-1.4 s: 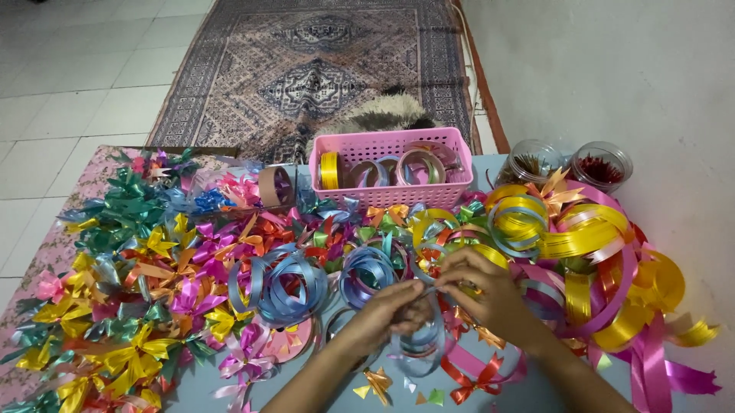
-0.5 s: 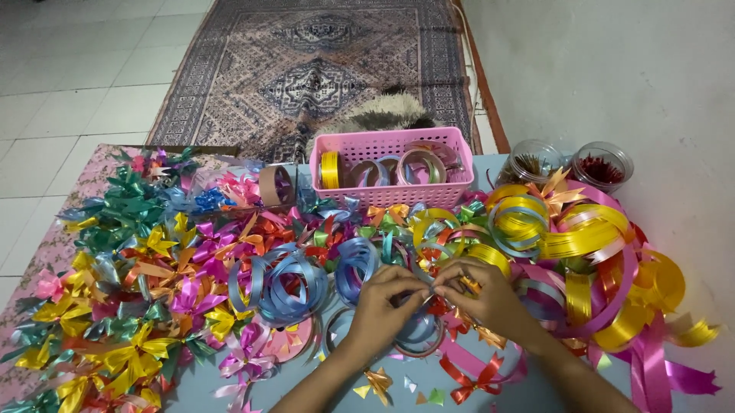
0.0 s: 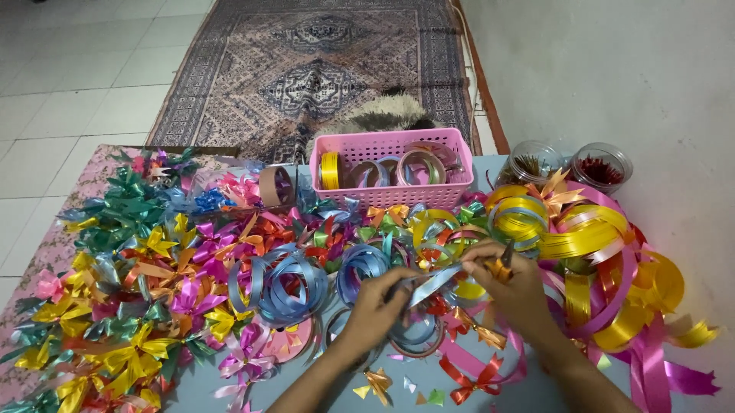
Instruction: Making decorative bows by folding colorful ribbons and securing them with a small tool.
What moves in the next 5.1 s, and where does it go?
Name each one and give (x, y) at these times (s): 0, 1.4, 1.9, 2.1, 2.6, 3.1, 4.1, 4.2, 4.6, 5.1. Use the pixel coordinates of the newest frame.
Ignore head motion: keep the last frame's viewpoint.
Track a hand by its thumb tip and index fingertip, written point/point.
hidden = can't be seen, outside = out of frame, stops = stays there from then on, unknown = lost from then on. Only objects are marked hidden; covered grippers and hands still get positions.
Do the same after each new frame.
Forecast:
orange thread snips: (501, 266) (471, 287) (475, 290) (473, 295) (475, 300) (468, 292) (466, 274) (464, 274) (446, 287) (428, 289)
light blue ribbon strip: (430, 289) (407, 323) (400, 326) (400, 326) (400, 328) (407, 326) (432, 288) (427, 287) (410, 306) (398, 299)
left hand: (411, 288)/(428, 275) (424, 300)/(427, 297) (419, 297)/(422, 294) (421, 298)/(424, 296) (423, 303)/(423, 301) (420, 304)/(425, 297) (417, 289)/(418, 288) (415, 287)/(417, 287) (406, 278)/(410, 278) (396, 271)/(400, 271)
right hand: (467, 271)/(465, 264) (437, 300)/(437, 288) (446, 298)/(441, 291) (440, 303)/(434, 296) (442, 308)/(436, 301) (436, 300)/(436, 294) (460, 263)/(437, 264) (450, 271)/(429, 269) (435, 288)/(418, 282) (433, 310)/(420, 276)

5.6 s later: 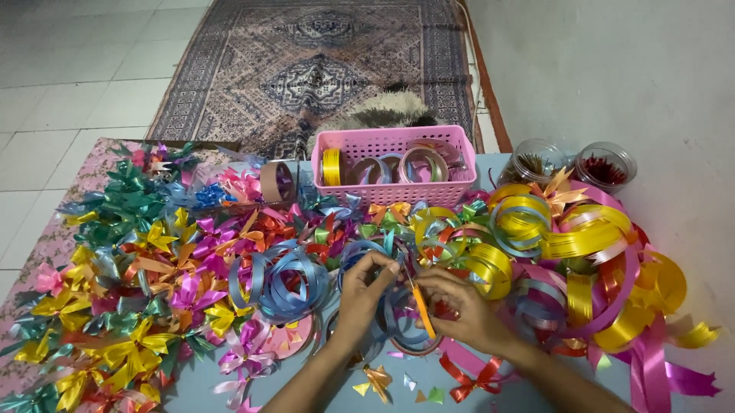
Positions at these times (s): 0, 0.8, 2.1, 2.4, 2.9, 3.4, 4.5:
orange thread snips: (420, 303) (420, 301) (468, 279) (469, 290) (490, 292) (451, 309) (474, 280)
light blue ribbon strip: (396, 298) (394, 296) (369, 266) stops
light blue ribbon strip: hidden hidden (427, 282) (432, 298) (423, 287) (401, 286) (431, 298)
left hand: (395, 268)/(398, 271) (399, 270)/(400, 274) (400, 277)/(403, 256) (439, 316)/(432, 300) (409, 276)/(419, 271) (400, 274)/(403, 272) (434, 313)/(436, 303)
right hand: (418, 323)/(409, 287) (420, 320)/(412, 282) (451, 274)/(450, 262) (445, 289)/(440, 277) (453, 289)/(444, 277) (422, 325)/(414, 325) (444, 292)/(438, 264)

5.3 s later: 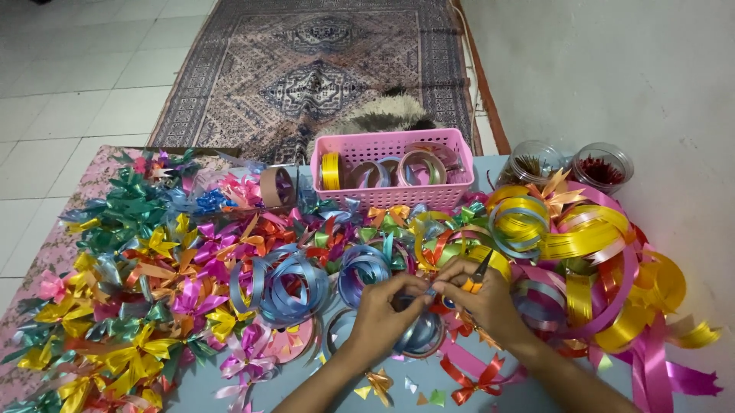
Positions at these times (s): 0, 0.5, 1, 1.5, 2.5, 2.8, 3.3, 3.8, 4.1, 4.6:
orange thread snips: (474, 281) (472, 282) (472, 282) (475, 297) (471, 296) (467, 292) (468, 290) (469, 285) stops
light blue ribbon strip: (418, 312) (413, 319) (410, 321) (402, 324) (414, 314) (413, 308) stops

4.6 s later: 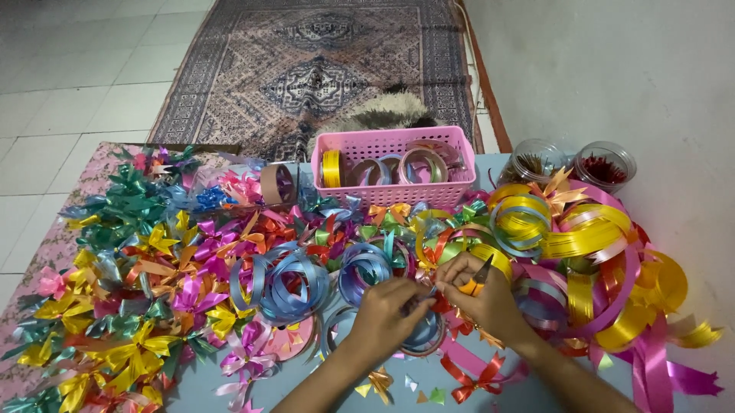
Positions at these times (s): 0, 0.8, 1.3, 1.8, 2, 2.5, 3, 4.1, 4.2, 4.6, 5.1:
orange thread snips: (473, 283) (437, 287) (423, 301) (422, 301) (422, 301) (417, 294) (502, 258) (478, 294) (481, 297) (495, 278) (575, 236)
light blue ribbon strip: (418, 307) (410, 300) (403, 300) (403, 301) (403, 301) (402, 301) (381, 276) (364, 274) stops
light blue ribbon strip: (519, 224) (519, 224) (519, 224) (519, 224) (519, 224) (519, 224) (518, 224) (430, 284) (427, 283) (442, 278) (522, 244)
left hand: (430, 304)/(428, 296) (409, 280)/(410, 280) (402, 273)/(404, 276) (404, 274)/(407, 276) (405, 275)/(406, 273) (404, 275)/(399, 262) (387, 268)/(378, 240) (433, 309)/(434, 270) (429, 298)/(424, 267) (419, 289)/(419, 286) (398, 276)/(399, 267)
right hand: (439, 291)/(448, 287) (435, 300)/(430, 259) (422, 327)/(421, 288) (419, 323)/(420, 290) (420, 315)/(421, 286) (435, 286)/(428, 267) (494, 246)/(483, 223) (451, 287)/(444, 272) (451, 288)/(438, 273) (469, 269)/(465, 257) (563, 238)/(568, 213)

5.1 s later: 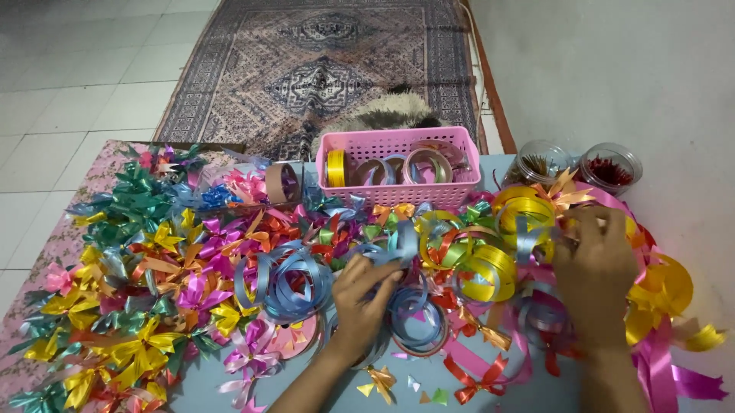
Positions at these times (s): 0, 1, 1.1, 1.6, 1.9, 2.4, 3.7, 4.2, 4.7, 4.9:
orange thread snips: (578, 235) (482, 298) (472, 302) (475, 306) (490, 301) (445, 329) (482, 291) (494, 287) (481, 293) (481, 293)
light blue ribbon strip: (525, 243) (425, 273) (421, 279) (457, 248) (461, 260) (390, 299) (427, 288) (441, 306) (418, 324) (430, 325)
light blue ribbon strip: (400, 243) (389, 232) (386, 232) (375, 235) stops
left hand: (400, 274)/(402, 266) (397, 272)/(399, 245) (392, 271)/(382, 231) (389, 267)/(378, 227) (417, 287)/(425, 279) (397, 279)/(400, 258) (432, 300)/(432, 292) (440, 311)/(442, 302) (431, 298)/(430, 282) (434, 298)/(427, 292)
right hand: (565, 237)/(571, 212) (446, 303)/(445, 298) (440, 308)/(438, 304) (465, 284)/(460, 282) (462, 295)/(463, 291) (417, 341)/(424, 337) (440, 293)/(440, 286) (452, 279)/(451, 269) (441, 292)/(445, 275) (443, 287)/(442, 281)

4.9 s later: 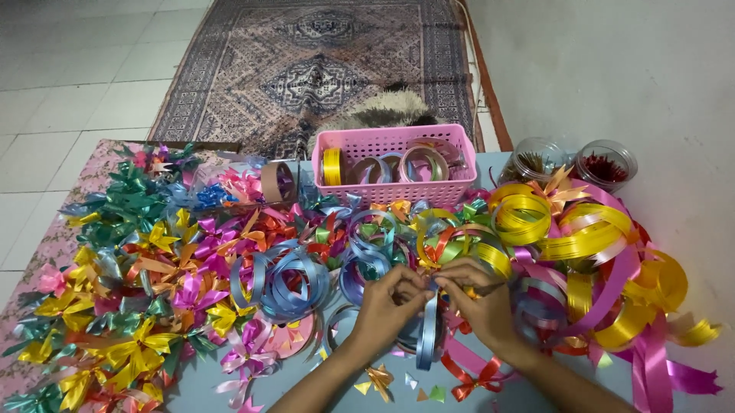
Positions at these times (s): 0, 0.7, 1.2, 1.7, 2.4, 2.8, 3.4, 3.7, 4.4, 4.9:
light blue ribbon strip: (427, 324) (414, 324) (412, 324) (404, 323) (399, 328) (402, 321) (404, 318) (408, 316) (418, 302) (415, 307)
right hand: (440, 286)/(439, 280) (436, 288)/(434, 284) (436, 287)/(433, 284) (446, 290)/(443, 276) (444, 302)/(436, 295) (442, 299)/(431, 293) (442, 300)/(435, 289) (441, 298)/(434, 290) (438, 288)/(437, 282) (438, 291)/(435, 282)

